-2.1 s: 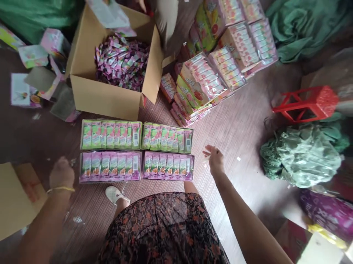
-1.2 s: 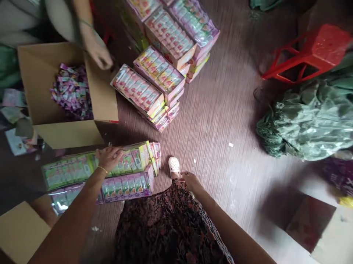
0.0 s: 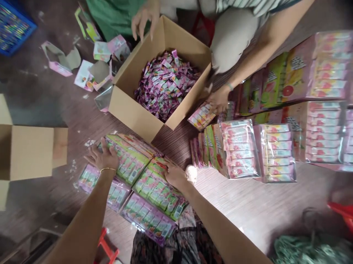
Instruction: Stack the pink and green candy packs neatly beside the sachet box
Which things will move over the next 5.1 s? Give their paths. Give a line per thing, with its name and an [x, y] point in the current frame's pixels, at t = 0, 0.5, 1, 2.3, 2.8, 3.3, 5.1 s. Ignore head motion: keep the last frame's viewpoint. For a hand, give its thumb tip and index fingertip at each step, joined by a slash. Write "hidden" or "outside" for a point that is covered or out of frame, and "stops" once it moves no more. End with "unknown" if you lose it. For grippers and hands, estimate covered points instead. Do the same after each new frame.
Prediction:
small pale box cutter: hidden [151, 139] [156, 137] [129, 145] [138, 136] [153, 152] [159, 155]
left hand: [112, 147]/[102, 139] [124, 145]/[115, 137] [122, 147]/[111, 141] [122, 146]/[114, 140] [122, 143]/[114, 138] [120, 147]/[112, 140] [122, 148]/[115, 138]
right hand: [165, 170]/[164, 166] [150, 138]/[148, 138] [152, 138]/[150, 133] [127, 144]/[136, 148] [137, 136]/[142, 142] [152, 148]/[156, 154] [157, 152]/[160, 156]

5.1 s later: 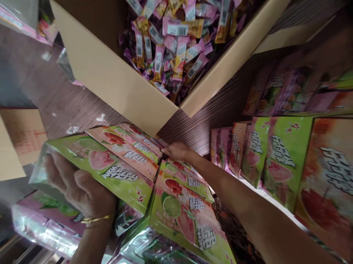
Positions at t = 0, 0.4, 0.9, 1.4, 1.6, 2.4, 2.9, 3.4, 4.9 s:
small pale box cutter: [164, 152] hidden hidden hidden [196, 179] [182, 202] [250, 245] [216, 211] hidden
right hand: [162, 149]/[165, 152] [148, 135]/[150, 136] [156, 133]/[157, 135] unknown

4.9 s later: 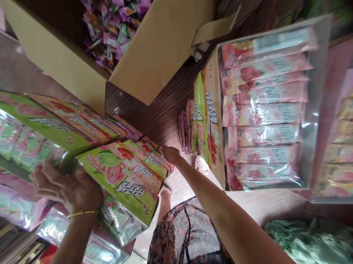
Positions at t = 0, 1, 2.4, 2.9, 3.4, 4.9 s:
small pale box cutter: hidden hidden outside [20, 231] [62, 209] hidden
left hand: [87, 171]/[44, 161] [88, 172]/[44, 166] outside [31, 231]/[30, 239] [61, 217]/[76, 213] [96, 184]/[103, 183]
right hand: [163, 151]/[164, 153] [163, 153]/[165, 155] outside [18, 207]/[4, 194] [18, 204]/[4, 191] [19, 212]/[3, 196]

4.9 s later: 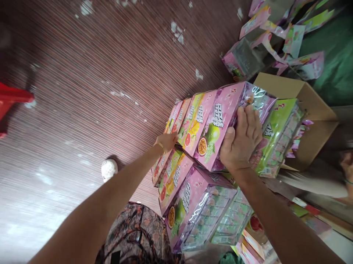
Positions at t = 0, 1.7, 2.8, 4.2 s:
left hand: [176, 136]/[174, 140] [157, 131]/[156, 132] [180, 202]/[176, 202] [160, 157]/[159, 159]
right hand: [231, 130]/[240, 108] [231, 133]/[241, 109] [205, 202]/[213, 185] [203, 201]/[212, 186]

